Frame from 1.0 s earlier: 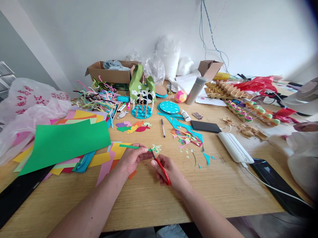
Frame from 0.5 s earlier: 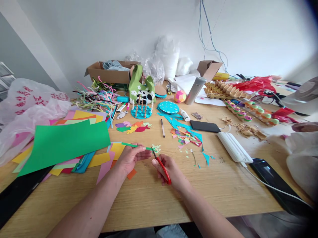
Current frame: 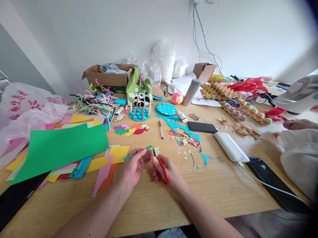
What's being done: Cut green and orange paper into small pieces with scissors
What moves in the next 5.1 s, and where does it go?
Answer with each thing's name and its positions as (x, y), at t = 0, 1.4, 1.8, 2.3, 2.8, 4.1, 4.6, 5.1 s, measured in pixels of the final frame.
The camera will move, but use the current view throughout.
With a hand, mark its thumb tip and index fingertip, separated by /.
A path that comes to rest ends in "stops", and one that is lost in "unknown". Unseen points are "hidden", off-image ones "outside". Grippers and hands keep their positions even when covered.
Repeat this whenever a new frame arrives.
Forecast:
narrow green paper strip: (139, 153) (141, 159) (141, 159) (142, 158) (139, 156) (136, 150) stops
left hand: (147, 151)/(145, 150) (152, 154)/(151, 155) (151, 154)/(150, 155) (151, 155)/(150, 155) (149, 152)/(146, 152) stops
right hand: (151, 158)/(155, 166) (149, 156)/(153, 164) (149, 157)/(153, 164) (149, 157)/(154, 164) (150, 157)/(155, 166) (148, 163)/(155, 168) (149, 162)/(155, 168) (147, 164)/(156, 168)

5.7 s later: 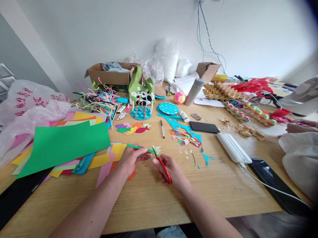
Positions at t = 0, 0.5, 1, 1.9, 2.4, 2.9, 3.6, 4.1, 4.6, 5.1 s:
red-handled scissors: (163, 165) (168, 159) (173, 156) (162, 165) (162, 164) (162, 165) (162, 163) (164, 162) (164, 167) (164, 167)
narrow green paper strip: (140, 148) (142, 151) (150, 159) (151, 149) (153, 150) (153, 151) (153, 151) (152, 150) (149, 152) (148, 150)
left hand: (149, 149)/(146, 150) (151, 149)/(149, 149) (142, 138)/(151, 149) (152, 150)/(151, 151) (154, 153)/(152, 152) (153, 153)/(152, 153) (154, 153)/(153, 153) (153, 152)/(151, 152) (150, 151)/(148, 152) (148, 151)/(145, 150)
right hand: (151, 159)/(160, 165) (157, 153)/(162, 157) (162, 153)/(167, 154) (152, 158)/(158, 164) (152, 158)/(158, 163) (153, 157)/(159, 163) (152, 156)/(158, 163) (154, 156)/(160, 163) (153, 161)/(159, 168) (153, 162)/(159, 168)

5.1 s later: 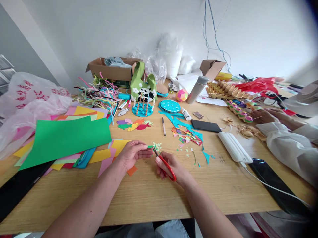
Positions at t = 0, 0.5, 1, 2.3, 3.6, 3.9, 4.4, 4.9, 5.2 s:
narrow green paper strip: (149, 147) (150, 149) (149, 149) (150, 149) (149, 156) stops
left hand: (149, 147)/(146, 146) (151, 149)/(147, 148) (150, 149)/(147, 148) (151, 149)/(148, 148) (157, 151)/(155, 151) stops

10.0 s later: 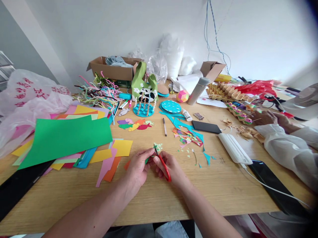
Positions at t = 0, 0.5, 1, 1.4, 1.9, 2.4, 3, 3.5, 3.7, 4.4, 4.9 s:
red-handled scissors: (163, 163) (163, 164) (163, 163) (164, 161) (168, 160) (171, 160) (168, 166) stops
narrow green paper strip: (150, 155) (150, 156) (150, 156) (150, 156) (150, 145) (152, 148) (153, 151) stops
left hand: (156, 150)/(154, 151) (157, 150)/(154, 151) (157, 150)/(154, 151) (157, 151)/(156, 151) (151, 147)/(149, 146) (152, 148)/(150, 148) (154, 151)/(152, 150) stops
right hand: (153, 157)/(159, 163) (153, 157)/(158, 163) (153, 157)/(159, 163) (154, 154)/(159, 162) (162, 151)/(162, 165) (161, 154)/(166, 163) (156, 164)/(163, 167) (155, 164)/(163, 166) (155, 164)/(163, 166) stops

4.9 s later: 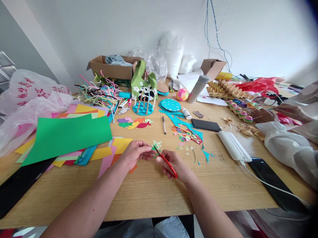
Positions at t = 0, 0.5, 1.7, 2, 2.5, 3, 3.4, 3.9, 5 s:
narrow green paper strip: (153, 148) (153, 145) (150, 155) (150, 155) (150, 155) (149, 155) (153, 148) stops

